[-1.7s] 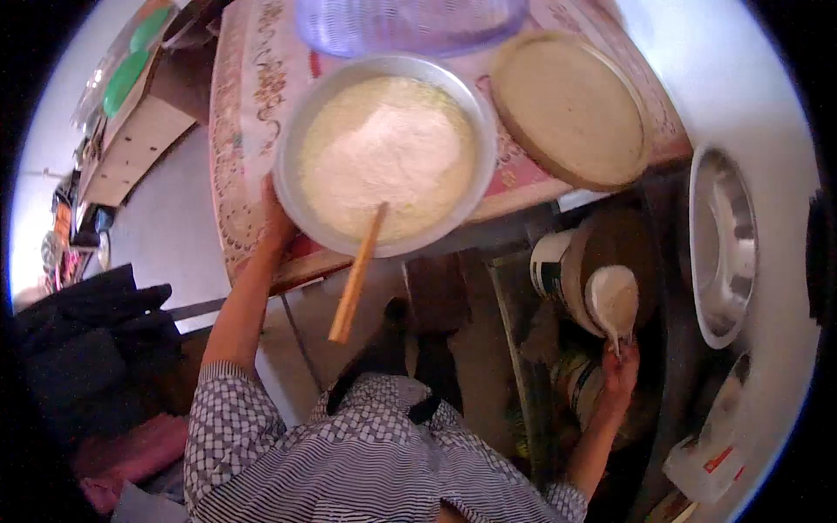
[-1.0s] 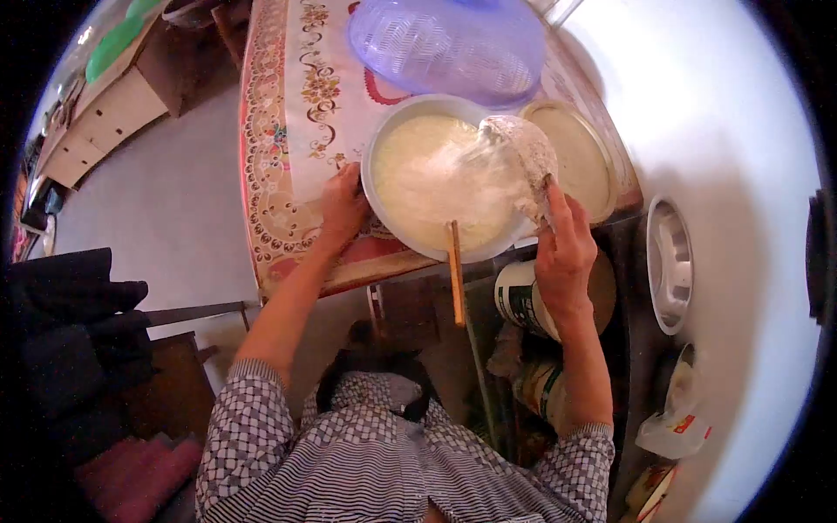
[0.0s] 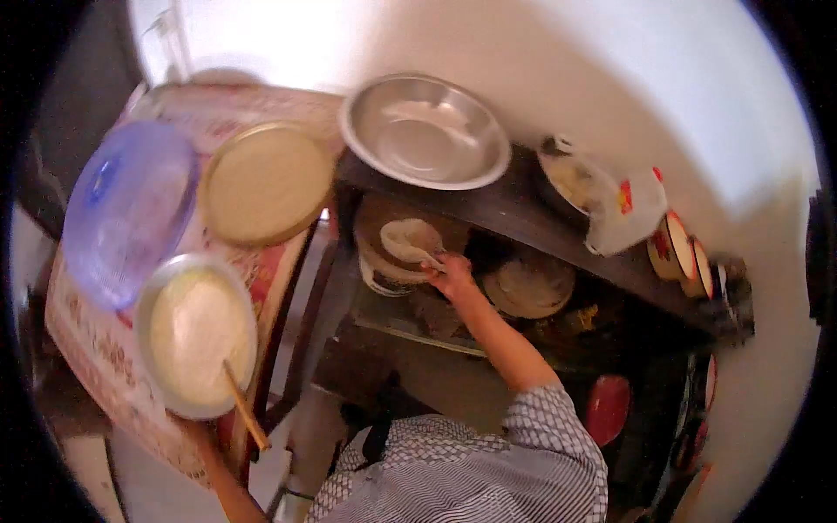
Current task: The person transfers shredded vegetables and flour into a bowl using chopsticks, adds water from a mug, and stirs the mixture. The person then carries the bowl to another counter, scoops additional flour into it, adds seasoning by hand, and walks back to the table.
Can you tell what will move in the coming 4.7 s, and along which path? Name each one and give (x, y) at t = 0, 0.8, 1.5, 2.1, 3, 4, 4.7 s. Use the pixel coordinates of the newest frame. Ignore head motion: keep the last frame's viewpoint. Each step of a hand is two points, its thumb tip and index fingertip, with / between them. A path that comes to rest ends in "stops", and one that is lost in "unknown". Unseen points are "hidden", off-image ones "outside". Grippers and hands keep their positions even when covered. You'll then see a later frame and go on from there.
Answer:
metal mixing bowl of batter: (196, 336) (200, 341) (198, 339) (206, 337) (187, 340) (186, 352) (197, 331)
round tan lid: (267, 184) (267, 184) (263, 175) (240, 182) (411, 266) (418, 235) (395, 232)
left hand: (189, 398)/(166, 394) (181, 412)/(170, 400) (177, 397)/(174, 388) (179, 407)/(173, 401) (193, 404)/(165, 401) (180, 412)/(161, 410) (159, 387)/(165, 373)
right hand: (438, 254)/(431, 251) (323, 194)/(316, 200) (307, 172)/(315, 182) (306, 180)/(305, 184) (461, 293)/(458, 292) (456, 259)/(452, 256) (386, 286)/(380, 282)

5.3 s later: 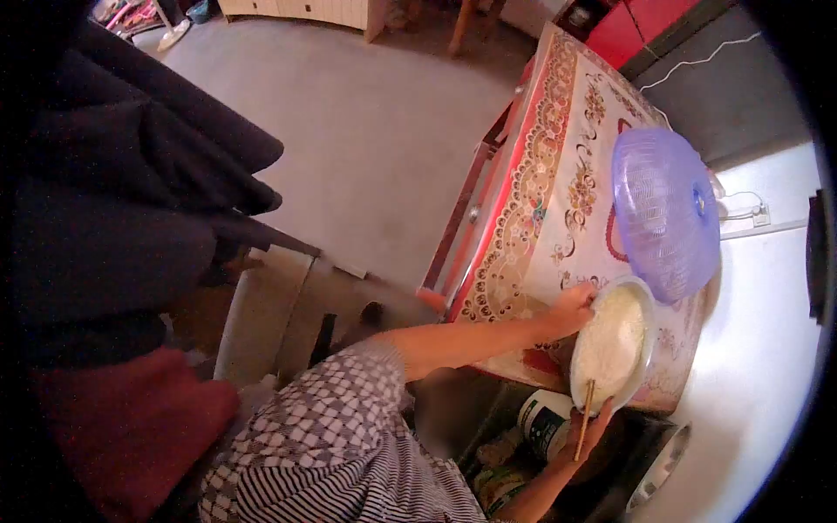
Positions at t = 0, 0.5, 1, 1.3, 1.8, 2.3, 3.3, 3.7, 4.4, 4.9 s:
metal mixing bowl of batter: (613, 345) (567, 300) (547, 263) (559, 268) (540, 291) (521, 304) (591, 372) (600, 356) (571, 380) (557, 386)
left hand: (593, 310)/(599, 299) (532, 261)/(531, 257) (492, 245)/(486, 239) (501, 284)/(490, 279) (491, 338)/(486, 333) (506, 369)/(504, 363) (618, 383)/(608, 378) (633, 347)/(620, 344) (606, 342)/(598, 341) (618, 330)/(617, 330)
right hand: (591, 405)/(613, 395) (588, 363)/(579, 356) (574, 333)/(577, 313) (600, 320)/(600, 296) (587, 298)/(584, 267) (560, 266)/(552, 260) (582, 323)/(560, 335) (570, 330)/(548, 357) (526, 399)/(519, 421) (528, 410)/(514, 432)

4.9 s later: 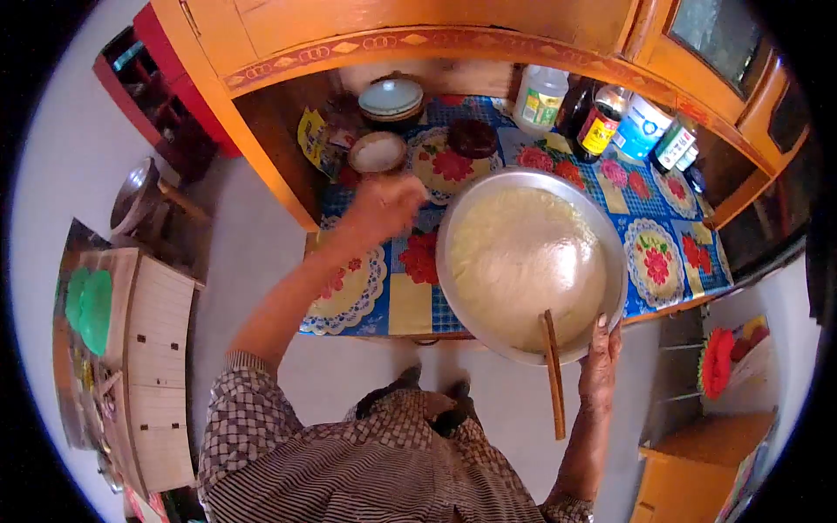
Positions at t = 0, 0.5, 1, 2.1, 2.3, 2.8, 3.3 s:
left hand: (419, 195)/(418, 196) (389, 154)/(394, 153) (370, 160)/(380, 156) (577, 208)/(600, 211) (454, 141)/(469, 138) (372, 158)/(386, 156) (407, 143)/(406, 145)

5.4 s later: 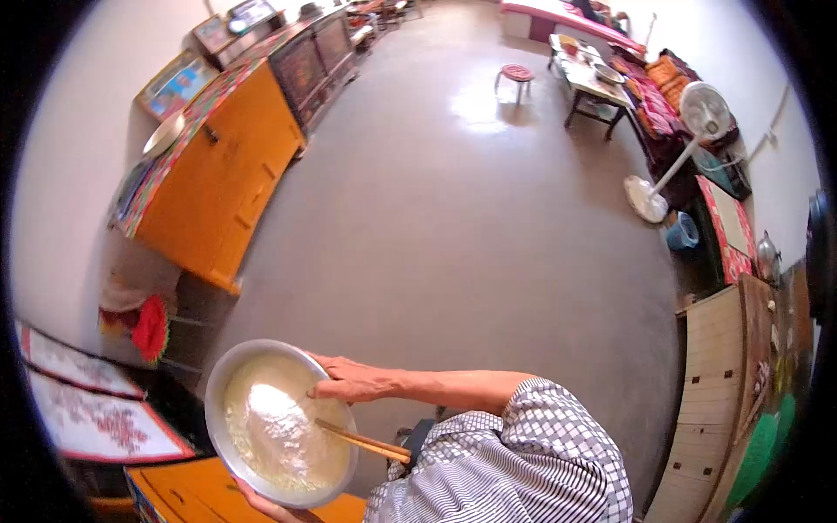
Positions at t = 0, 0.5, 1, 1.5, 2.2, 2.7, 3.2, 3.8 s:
metal mixing bowl of batter: (281, 422) (377, 177) (484, 87) (525, 55) (559, 43) (568, 48) (576, 59) (577, 64)
left hand: (235, 478)/(238, 450) (311, 182)/(326, 183) (440, 73)/(447, 79) (500, 44)/(503, 49) (543, 37)/(542, 41) (557, 41)/(557, 44) (567, 50)/(567, 54) (570, 55)/(569, 60)
right hand: (317, 392)/(289, 350) (428, 171)/(428, 161) (517, 93)/(517, 96) (546, 62)/(547, 66) (572, 44)/(574, 49) (578, 50)/(579, 55) (582, 61)/(583, 67) (580, 68)/(581, 73)

